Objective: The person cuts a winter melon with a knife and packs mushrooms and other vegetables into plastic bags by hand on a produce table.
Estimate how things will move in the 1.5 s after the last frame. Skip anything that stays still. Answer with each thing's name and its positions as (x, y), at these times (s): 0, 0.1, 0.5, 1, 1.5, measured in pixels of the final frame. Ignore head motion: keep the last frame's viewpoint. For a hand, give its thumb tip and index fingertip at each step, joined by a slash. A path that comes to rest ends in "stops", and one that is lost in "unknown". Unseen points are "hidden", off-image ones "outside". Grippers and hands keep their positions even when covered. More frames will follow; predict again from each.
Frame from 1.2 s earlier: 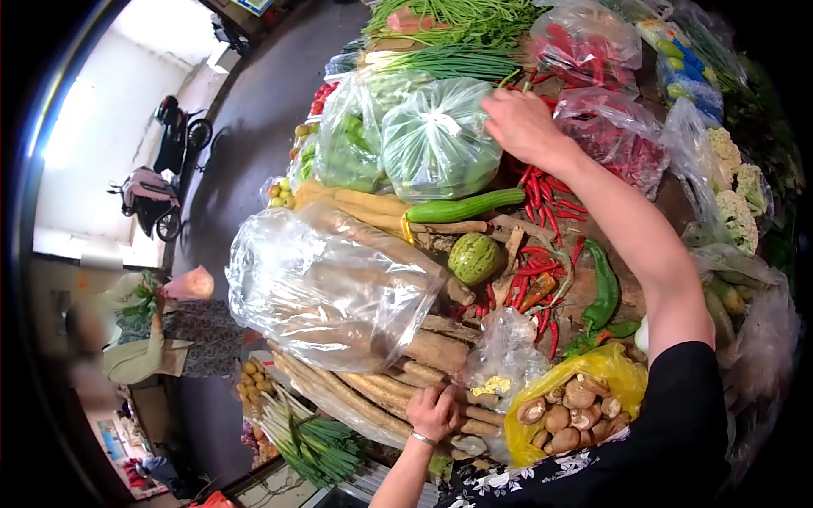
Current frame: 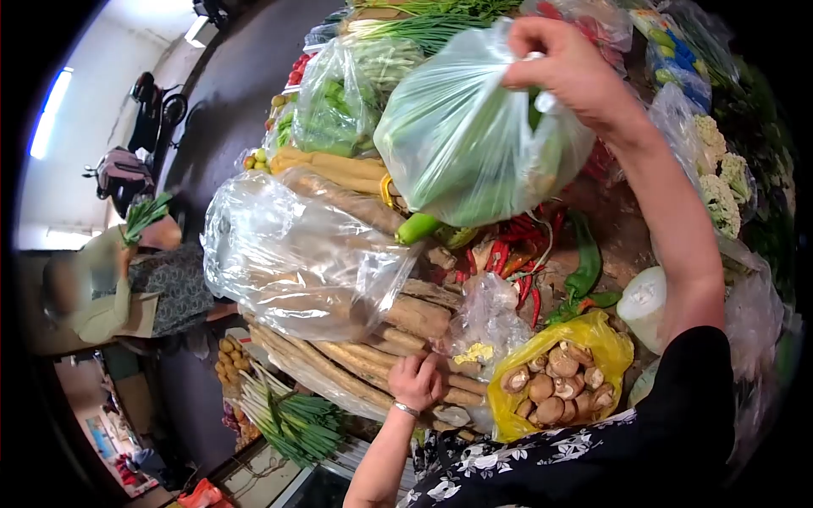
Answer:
pale green plastic bag of vegetables: (480, 133) (510, 164) (554, 196) (544, 199) (572, 195)
right hand: (510, 82)/(517, 71) (567, 106)/(580, 97) (592, 157)/(607, 153) (541, 208)/(541, 193) (571, 187)/(579, 143)

